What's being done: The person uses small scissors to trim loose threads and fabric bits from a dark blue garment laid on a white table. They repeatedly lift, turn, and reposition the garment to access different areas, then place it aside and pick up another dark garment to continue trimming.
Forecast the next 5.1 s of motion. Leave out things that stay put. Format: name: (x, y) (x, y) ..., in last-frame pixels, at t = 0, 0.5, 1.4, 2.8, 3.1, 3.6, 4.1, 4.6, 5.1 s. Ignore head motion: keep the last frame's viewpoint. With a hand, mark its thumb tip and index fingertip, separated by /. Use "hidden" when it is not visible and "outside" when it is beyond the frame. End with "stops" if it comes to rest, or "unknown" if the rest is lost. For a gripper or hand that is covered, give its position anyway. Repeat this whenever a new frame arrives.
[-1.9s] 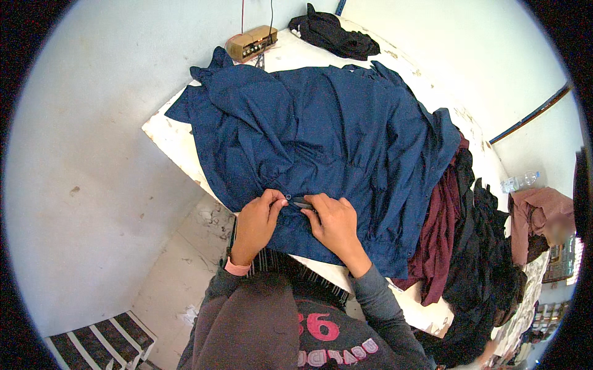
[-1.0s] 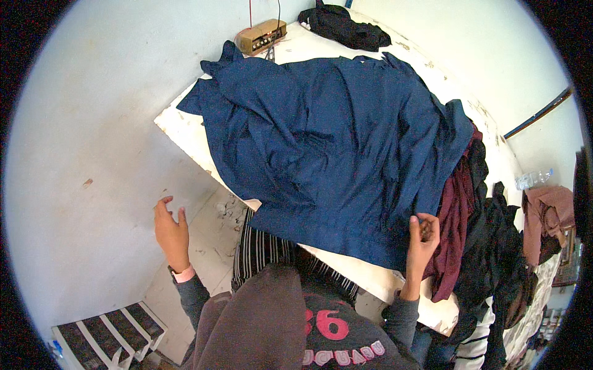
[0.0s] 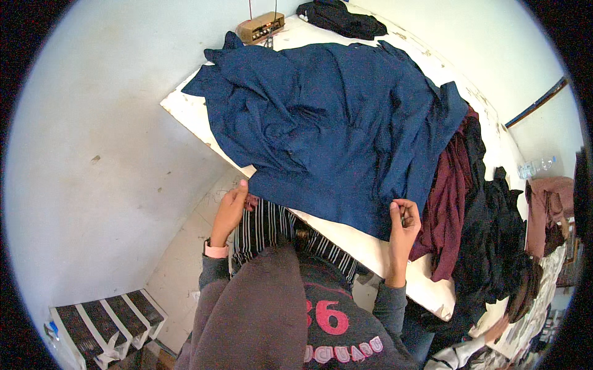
dark blue shirt: (329, 134) (326, 134) (336, 139) (325, 122) (321, 137) (331, 140) stops
small black thread scissors: (404, 215) (382, 229) (401, 243) (424, 206) (392, 272) (379, 265) (373, 254) (361, 249) (387, 240)
left hand: (238, 180)/(250, 197) (251, 191)/(256, 202) (246, 187)/(246, 176) (248, 142)/(251, 146) (207, 192)/(212, 190) (279, 200)/(282, 192) (340, 259)/(353, 257) (341, 264)/(350, 261) (370, 219)/(380, 211)
right hand: (392, 204)/(394, 204) (367, 217)/(371, 214) (402, 248)/(404, 228) (409, 199)/(417, 207) (380, 280)/(376, 267) (366, 266)/(372, 261) (365, 264)/(376, 249) (370, 260)/(369, 247) (379, 239)/(388, 237)

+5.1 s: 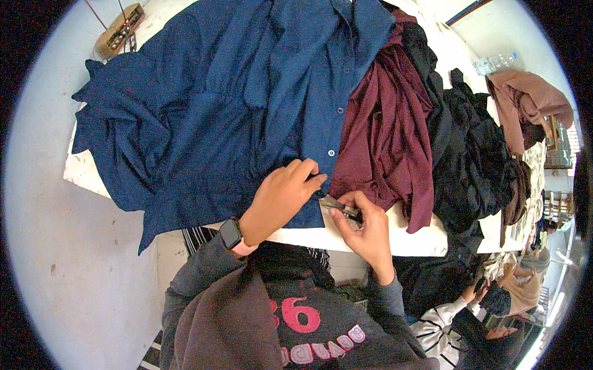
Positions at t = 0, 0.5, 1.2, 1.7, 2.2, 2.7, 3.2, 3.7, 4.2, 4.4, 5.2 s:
dark blue shirt: (232, 116) (232, 114) (230, 106) (215, 96) (213, 100) (212, 90) (209, 91) (210, 91) (212, 87) (212, 87) (205, 81)
small black thread scissors: (343, 208) (340, 199) (355, 202) (342, 202) (313, 197) (326, 203) (282, 184) (289, 182) (296, 159) (294, 158) (291, 186)
left hand: (312, 192)/(321, 178) (321, 184)/(318, 178) (316, 220)/(319, 193) (276, 203)/(277, 196) (280, 207)/(280, 202) (272, 188)/(264, 167) (249, 174)/(247, 155) (245, 173)/(246, 153) (250, 177)/(256, 155) (250, 177)/(254, 153) (241, 199)/(214, 173)
right hand: (332, 211)/(343, 204) (331, 199)/(343, 196) (337, 200)/(349, 189) (321, 201)/(335, 188) (306, 198)/(315, 192) (307, 193)/(305, 179) (271, 189)/(277, 169) (276, 184)/(283, 169) (284, 162)/(297, 150) (282, 161)/(294, 149) (275, 193)/(259, 168)

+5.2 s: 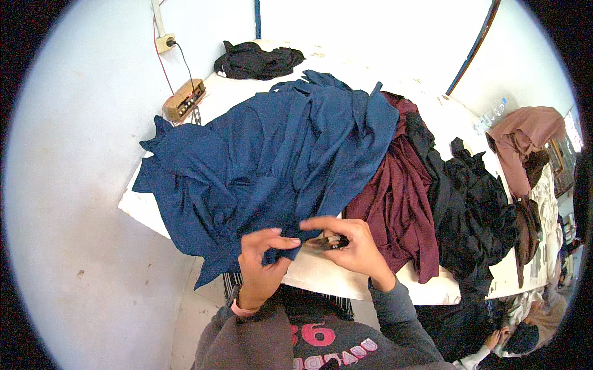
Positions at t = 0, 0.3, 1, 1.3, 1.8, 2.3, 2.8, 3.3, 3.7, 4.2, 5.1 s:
dark blue shirt: (269, 166) (269, 177) (269, 187) (268, 185) (267, 183) (265, 185) (260, 195) (294, 196) (286, 191) (292, 190) (279, 190)
small black thread scissors: (330, 242) (340, 268) (331, 253) (327, 254) (322, 251) (335, 266) (368, 268) (444, 247) (388, 254) (372, 241) (295, 281)
left hand: (294, 251)/(281, 229) (291, 259)/(294, 253) (289, 260)/(286, 261) (296, 255)/(281, 259) (295, 253)/(280, 258) (288, 255)/(281, 263) (320, 281)/(316, 259) (234, 243)/(222, 217) (172, 158)/(173, 157) (219, 204)/(247, 192) (288, 287)/(291, 262)
right hand: (319, 247)/(309, 229) (341, 265)/(323, 256) (327, 258)/(333, 247) (321, 261)/(323, 247) (315, 259)/(316, 245) (311, 275)/(318, 250) (359, 267)/(353, 251) (434, 242)/(434, 230) (370, 248)/(365, 236) (353, 240)/(352, 228) (279, 280)/(280, 263)

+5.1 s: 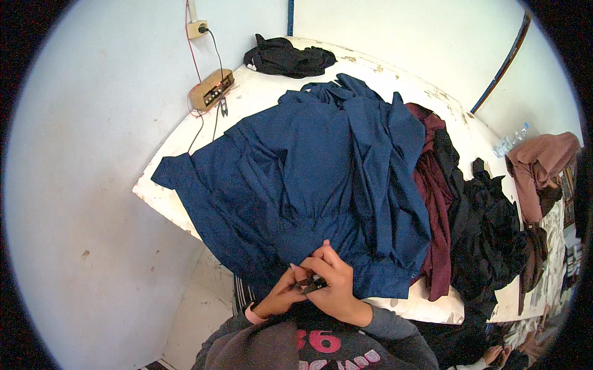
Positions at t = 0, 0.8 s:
small black thread scissors: (313, 284) (335, 255)
left hand: (304, 289)/(309, 264) (293, 257)/(286, 239)
right hand: (297, 281)/(300, 264) (325, 261)/(332, 247)

